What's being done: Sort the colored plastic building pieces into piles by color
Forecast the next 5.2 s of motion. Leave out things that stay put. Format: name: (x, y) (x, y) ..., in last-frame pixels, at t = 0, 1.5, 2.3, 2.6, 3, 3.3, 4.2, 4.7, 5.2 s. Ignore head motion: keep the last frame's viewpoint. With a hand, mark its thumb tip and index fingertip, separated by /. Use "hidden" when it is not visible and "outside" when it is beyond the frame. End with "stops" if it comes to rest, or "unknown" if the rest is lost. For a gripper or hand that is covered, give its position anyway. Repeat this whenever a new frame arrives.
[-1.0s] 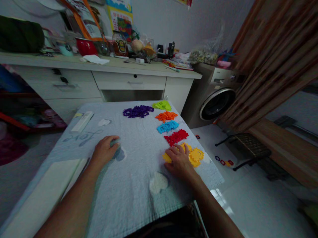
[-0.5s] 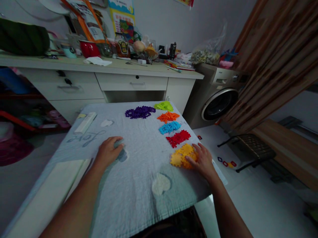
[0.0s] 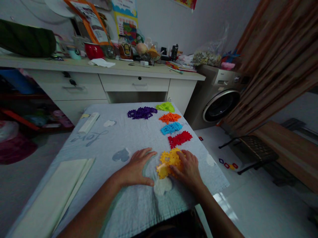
yellow plastic building pieces: (169, 163) (138, 155) stops
red plastic building pieces: (180, 139) (161, 151) (183, 136) (182, 137) (180, 137) (178, 138) (182, 138) (182, 142) (157, 156)
left hand: (152, 186)/(156, 154) (134, 148)/(133, 141) stops
right hand: (172, 165)/(176, 153) (164, 158)/(164, 147) (177, 145)/(178, 136) (182, 143)/(183, 136) (178, 145)/(178, 138) (173, 146)/(171, 144) (182, 139)/(183, 134) (182, 141)/(181, 140) (183, 138)/(184, 134)

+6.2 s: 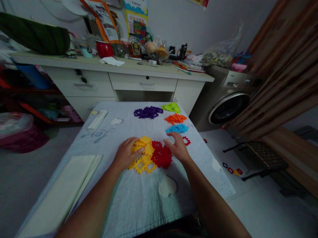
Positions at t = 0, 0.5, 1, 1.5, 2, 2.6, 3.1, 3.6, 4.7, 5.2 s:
yellow plastic building pieces: (143, 155) (146, 154) (139, 152) (141, 143) (143, 143) (136, 159) (141, 162) (139, 162) (135, 159) (135, 159)
red plastic building pieces: (162, 155) (159, 154) (153, 149) (153, 149) (153, 152) (150, 154) (155, 153) (153, 152) (159, 161) (159, 161)
light blue plastic building pieces: (177, 129) (177, 129) (177, 129) (174, 130) (161, 136) (142, 139) (150, 138) (147, 134) (149, 136) (138, 132)
orange plastic building pieces: (175, 119) (175, 119) (175, 119) (175, 119) (175, 119) (175, 119) (175, 119) (175, 119) (164, 123) (151, 139)
left hand: (142, 149)/(140, 140) (148, 159)/(146, 141) (138, 144)/(137, 137) (150, 162)/(146, 143) (144, 157)/(146, 141) (129, 139)/(130, 133) (146, 150)/(143, 137) (141, 141)/(137, 133) (141, 139)/(138, 134) (131, 133)/(133, 129)
right hand: (164, 141)/(166, 136) (155, 170)/(161, 145) (154, 139)/(154, 131) (171, 132)/(179, 125) (160, 138)/(160, 131) (142, 144)/(140, 132) (177, 132)/(180, 127) (153, 141)/(151, 132) (165, 126)/(164, 121) (143, 140)/(139, 127)

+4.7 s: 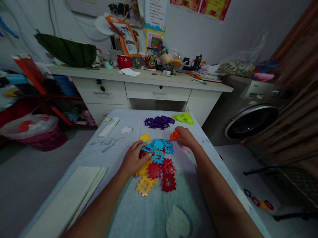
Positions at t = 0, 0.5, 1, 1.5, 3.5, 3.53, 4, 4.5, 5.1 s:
light blue plastic building pieces: (158, 149) (147, 145) (149, 147) (151, 146) (152, 144) (152, 144) (152, 144) (152, 144) (145, 149)
orange plastic building pieces: (175, 136) (161, 157) (163, 160) (162, 166) (165, 173) stops
lime green plastic building pieces: (184, 118) (184, 118) (184, 118) (184, 118) hidden hidden (173, 139) (160, 149) (160, 149)
purple plastic building pieces: (160, 122) (160, 122) (160, 122) (160, 122) (160, 122) (160, 122) (160, 122) (153, 125) (150, 138)
left hand: (149, 153)/(147, 146) (139, 146)/(142, 141) (150, 156)/(149, 147) (140, 146)/(141, 142) (145, 149)/(143, 143) (145, 149)/(143, 143) (145, 149)/(143, 143) (144, 149)/(143, 142) (139, 144)/(138, 138)
right hand: (177, 139)/(175, 133) (153, 158)/(149, 140) (160, 150)/(158, 139) (159, 141)/(156, 136) unknown

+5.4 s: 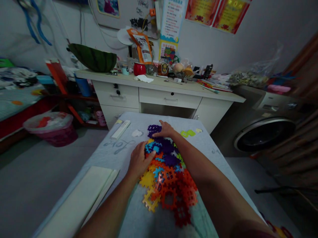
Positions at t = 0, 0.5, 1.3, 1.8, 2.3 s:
light blue plastic building pieces: (154, 152) (155, 154) (160, 172) stops
lime green plastic building pieces: (181, 159) (181, 159) (190, 152) (186, 155) (194, 165)
purple plastic building pieces: (162, 142) (160, 143) (162, 148) (163, 151) (164, 155)
left hand: (153, 152)/(149, 143) (156, 156)/(146, 139) (149, 150)/(148, 143) (155, 156)/(155, 143) (160, 171)/(163, 148)
right hand: (153, 136)/(159, 121) (158, 143)/(155, 132) (186, 135)/(193, 130) (169, 147)/(167, 145) (188, 166)/(188, 149)

